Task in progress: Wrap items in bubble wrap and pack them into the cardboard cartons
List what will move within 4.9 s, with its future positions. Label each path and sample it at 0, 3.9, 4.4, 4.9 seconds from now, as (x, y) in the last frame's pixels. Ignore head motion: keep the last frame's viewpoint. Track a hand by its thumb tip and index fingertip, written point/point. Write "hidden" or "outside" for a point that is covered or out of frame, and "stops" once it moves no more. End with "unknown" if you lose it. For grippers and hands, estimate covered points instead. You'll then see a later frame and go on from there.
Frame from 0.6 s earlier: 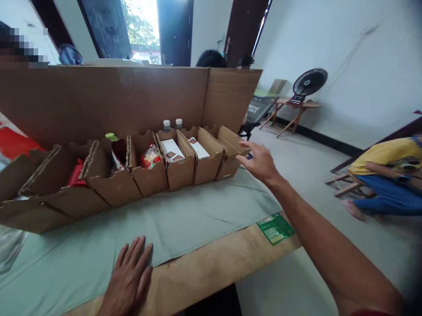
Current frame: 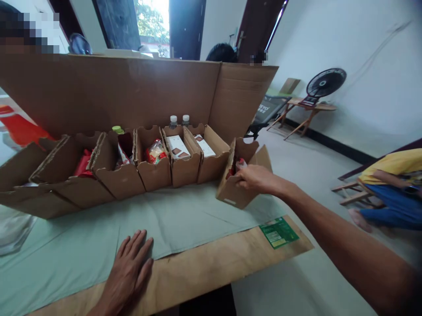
cardboard carton with red and pink snack packets: (243, 176) (201, 181) stops
bubble wrap sheet: hidden outside (108, 283) (158, 252)
left hand: (147, 257)/(152, 240) outside (78, 313)/(88, 310) (120, 263)/(120, 245)

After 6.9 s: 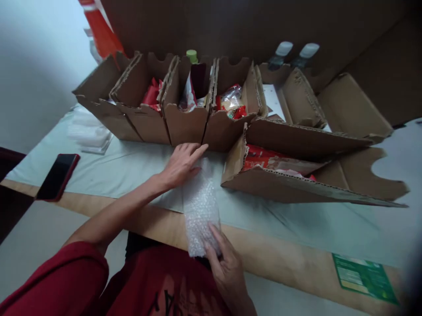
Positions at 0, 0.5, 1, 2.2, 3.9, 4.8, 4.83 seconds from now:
cardboard carton with red and pink snack packets: (300, 169) (300, 169) (300, 169) (300, 169) (294, 177) (300, 168) (300, 168)
bubble wrap sheet: (200, 209) (197, 201) (197, 188) (195, 199) (276, 161) (263, 169) (263, 169)
left hand: (195, 166)/(205, 148) (179, 228)/(192, 215) (182, 207)/(185, 191) (186, 196)/(188, 188) (242, 187)/(258, 187) (224, 185)/(220, 153) (225, 186)/(218, 154)
right hand: (208, 243)/(204, 225) (215, 228)/(205, 218) (204, 218)/(195, 213) (199, 213)/(194, 203) (290, 155)/(283, 163) outside outside

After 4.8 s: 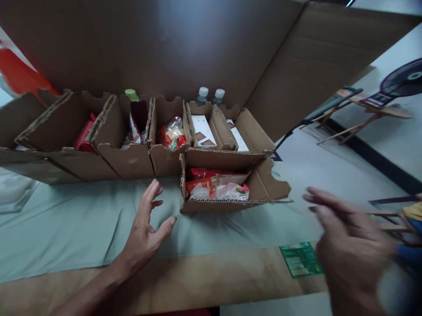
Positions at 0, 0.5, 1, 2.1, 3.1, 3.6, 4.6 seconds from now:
cardboard carton with red and pink snack packets: (229, 183) (207, 208) (199, 248) hidden (284, 149) (271, 139) (271, 139)
cardboard carton with white box: (248, 132) (248, 132) (248, 132) (248, 132) (248, 132) (248, 132) (316, 253)
left hand: (173, 214)/(160, 183) (169, 241)/(166, 230) (142, 284)/(144, 267) (231, 287)/(242, 274) (200, 240)/(213, 234) (198, 241)/(212, 236) (238, 240)/(234, 202)
right hand: (307, 202)/(303, 189) (223, 232)/(225, 226) (222, 270)/(225, 257) unknown

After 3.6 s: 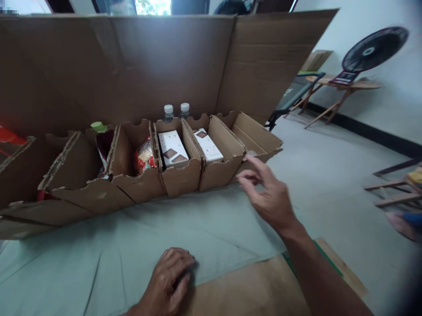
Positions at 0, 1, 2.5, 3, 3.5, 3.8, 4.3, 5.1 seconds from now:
cardboard carton with white box: (217, 153) (295, 258) (193, 195) stops
bubble wrap sheet: hidden hidden hidden outside outside outside outside (158, 279)
left hand: (185, 272)/(198, 264) (224, 265)/(213, 218) outside outside outside outside outside/(96, 296) (92, 280)/(94, 256)
right hand: (243, 179)/(243, 161) (310, 315)/(315, 281) outside/(111, 310) (110, 315)/(101, 307) outside/(91, 293) (86, 313)/(104, 268) outside (218, 260)/(230, 238)

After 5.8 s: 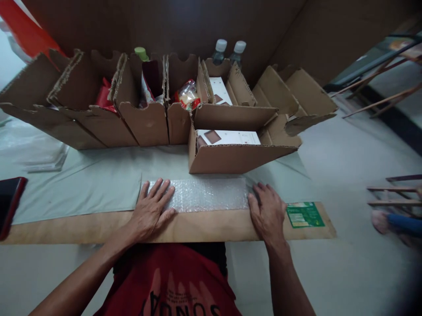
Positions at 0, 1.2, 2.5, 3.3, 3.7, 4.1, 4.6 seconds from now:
bubble wrap sheet: (198, 195) (166, 207) (159, 187) (159, 197) (158, 194) (154, 211) (176, 224)
left hand: (172, 206)/(175, 188) (153, 212)/(161, 190) (151, 203)/(154, 191) (152, 217)/(156, 198) (143, 206)/(143, 194) (153, 218)/(148, 191) (171, 218)/(171, 199)
right hand: (248, 193)/(247, 184) (183, 241)/(177, 237) (175, 209)/(169, 201) (171, 210)/(164, 202) (171, 201)/(165, 194) (170, 220)/(159, 215) (187, 224)/(184, 212)

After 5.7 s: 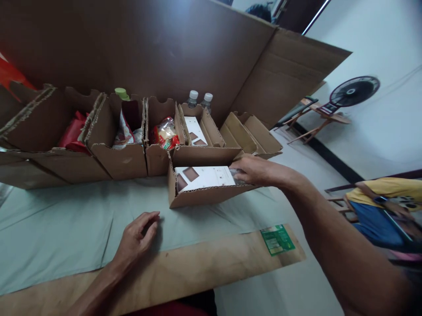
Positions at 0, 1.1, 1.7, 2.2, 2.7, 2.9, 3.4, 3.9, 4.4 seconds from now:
cardboard carton with white box: (211, 178) (165, 206) (168, 205) (235, 208) (258, 209) (254, 208) (256, 189) (230, 151) (232, 144)
bubble wrap sheet: (236, 176) (205, 198) (205, 198) (205, 198) (205, 198) (205, 198) (205, 198) hidden hidden
left hand: (156, 223)/(160, 216) (141, 249)/(127, 216) (138, 258)/(123, 222) (200, 263)/(189, 219) (222, 204)/(210, 176) (231, 218)/(217, 189) (240, 223)/(229, 191) (225, 208)/(216, 188) (224, 208)/(222, 192)
right hand: (237, 175)/(237, 180) (206, 224)/(208, 208) (197, 221)/(202, 208) (254, 232)/(260, 214) (246, 268)/(265, 253) (254, 243)/(259, 228) (249, 219)/(251, 208) (225, 174)/(229, 176) (224, 171)/(225, 164)

